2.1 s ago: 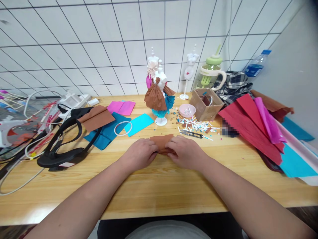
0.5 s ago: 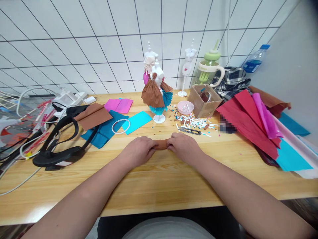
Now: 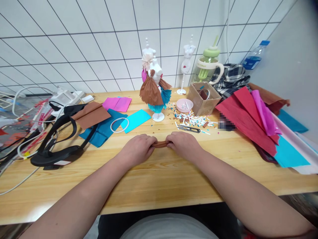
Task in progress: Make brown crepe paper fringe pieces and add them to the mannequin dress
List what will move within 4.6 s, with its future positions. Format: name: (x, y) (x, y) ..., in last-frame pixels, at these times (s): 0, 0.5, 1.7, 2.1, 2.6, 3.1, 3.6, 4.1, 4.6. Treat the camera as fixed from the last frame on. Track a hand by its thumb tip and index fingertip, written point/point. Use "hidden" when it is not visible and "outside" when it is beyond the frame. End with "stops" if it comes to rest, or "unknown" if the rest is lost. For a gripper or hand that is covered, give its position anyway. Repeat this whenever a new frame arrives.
brown crepe paper fringe piece: (160, 144) (161, 144) (159, 147) (165, 129) (157, 133) (158, 137) (156, 136) (161, 140) (160, 141)
left hand: (153, 147)/(155, 146) (153, 146)/(155, 148) (158, 147)/(157, 149) (157, 138)/(155, 126) (160, 140)/(161, 135) (155, 142)/(157, 135) (154, 137)/(157, 137) (155, 144)/(161, 142) (157, 144)/(160, 139)
right hand: (169, 144)/(168, 144) (169, 144)/(168, 143) (160, 148)/(162, 149) (166, 133)/(166, 133) (160, 137)/(160, 138) (160, 139)/(161, 141) (158, 141)/(159, 136) (158, 143)/(158, 138) (160, 140)/(161, 140)

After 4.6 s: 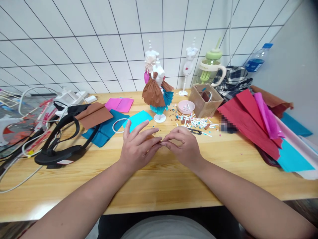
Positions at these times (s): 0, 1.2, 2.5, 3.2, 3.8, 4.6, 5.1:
brown crepe paper fringe piece: (162, 142) (155, 141) (158, 140) (159, 138) (165, 153) (153, 150) (168, 152)
left hand: (159, 145)/(162, 140) (156, 142)/(156, 143) (160, 141)/(161, 143) (157, 139)/(159, 139) (160, 157)/(167, 158) (159, 141)/(159, 143) (163, 142)/(164, 142)
right hand: (162, 142)/(163, 141) (178, 133)/(179, 134) (161, 140)/(163, 143) (162, 143)/(162, 143) (167, 147)/(165, 150) (164, 142)/(163, 142) (165, 139)/(164, 139)

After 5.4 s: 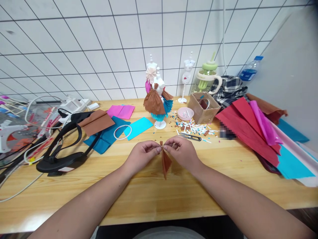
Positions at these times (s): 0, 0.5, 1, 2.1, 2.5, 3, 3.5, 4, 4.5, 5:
brown crepe paper fringe piece: (165, 161) (164, 163) (163, 159) (164, 157) (149, 141) stops
thin white tape roll: (123, 132) (123, 132) (123, 132) (123, 132) (122, 132) (148, 134) (157, 139) (154, 136) (155, 138) (155, 140)
left hand: (162, 149)/(162, 151) (162, 150)/(162, 153) (164, 151)/(165, 151) (150, 141)/(150, 140) (122, 137)/(121, 137) (149, 145)/(150, 144) (158, 154)/(166, 147) (157, 154)/(160, 152) (158, 156)/(161, 155) (158, 156)/(165, 154)
right hand: (165, 147)/(165, 146) (163, 151)/(164, 150) (164, 149)/(165, 147) (166, 148)/(166, 147) (177, 136)/(174, 135) (165, 146)/(167, 129) (167, 148)/(165, 141) (166, 151)/(163, 144) (166, 152)/(162, 143) (165, 155)/(161, 147)

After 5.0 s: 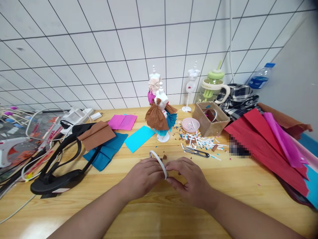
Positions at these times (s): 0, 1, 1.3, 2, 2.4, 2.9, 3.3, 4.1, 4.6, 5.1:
thin white tape roll: (158, 165) (158, 164) (157, 165) (156, 166) (155, 167) (128, 146) (130, 150) stops
short strip of double-sided tape: hidden hidden hidden hidden (163, 175) (172, 172) (169, 170) (169, 166) (169, 164) (166, 169)
left hand: (162, 178)/(170, 176) (164, 183)/(170, 173) (161, 181)/(166, 177) (159, 177)/(160, 178) (156, 172)/(151, 184) (130, 152)/(133, 161) (146, 153)/(145, 154) (165, 172)/(167, 174) (167, 173)/(173, 170) (166, 172)/(167, 174)
right hand: (170, 179)/(166, 171) (169, 180)/(167, 161) (170, 179)/(167, 165) (173, 170)/(168, 170) (172, 176)/(168, 178) (180, 169)/(176, 171) (175, 170)/(174, 169) (176, 166)/(173, 164) (173, 171)/(170, 169) (170, 173)/(166, 172)

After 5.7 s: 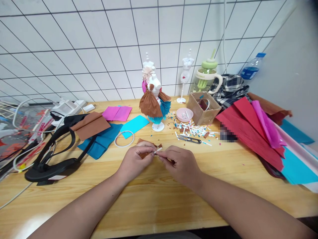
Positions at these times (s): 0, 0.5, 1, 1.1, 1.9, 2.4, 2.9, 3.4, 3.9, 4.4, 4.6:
white tape backing strip: hidden hidden hidden hidden hidden hidden hidden (167, 146) (189, 125) hidden hidden
right hand: (162, 158)/(156, 154) (162, 158)/(158, 158) (162, 158)/(157, 156) (162, 158)/(156, 156) (162, 158)/(159, 158) (163, 158)/(157, 156) (162, 159)/(159, 159) (171, 145)/(172, 146) (190, 125)/(189, 122) (163, 152)/(160, 149) (162, 154)/(161, 153)

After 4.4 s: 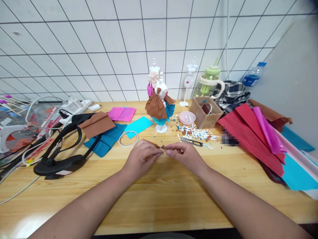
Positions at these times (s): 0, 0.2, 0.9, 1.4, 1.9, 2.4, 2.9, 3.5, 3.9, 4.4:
brown crepe paper fringe piece: (152, 143) (152, 143) (156, 147) (159, 161) (160, 171) (156, 170) (156, 171) (156, 170) (156, 167) (152, 168)
left hand: (160, 154)/(165, 153) (160, 155)/(165, 155) (156, 149)/(159, 142) (162, 156)/(158, 154) (165, 161)/(165, 162) (163, 158)/(162, 159) (165, 159)/(163, 160) (163, 156)/(164, 158) stops
right hand: (167, 152)/(164, 150) (166, 154)/(164, 154) (169, 150)/(169, 151) (167, 151)/(184, 126) (167, 155)/(182, 126) (168, 156)/(167, 156) (168, 157)/(165, 157) (168, 156)/(163, 155) stops

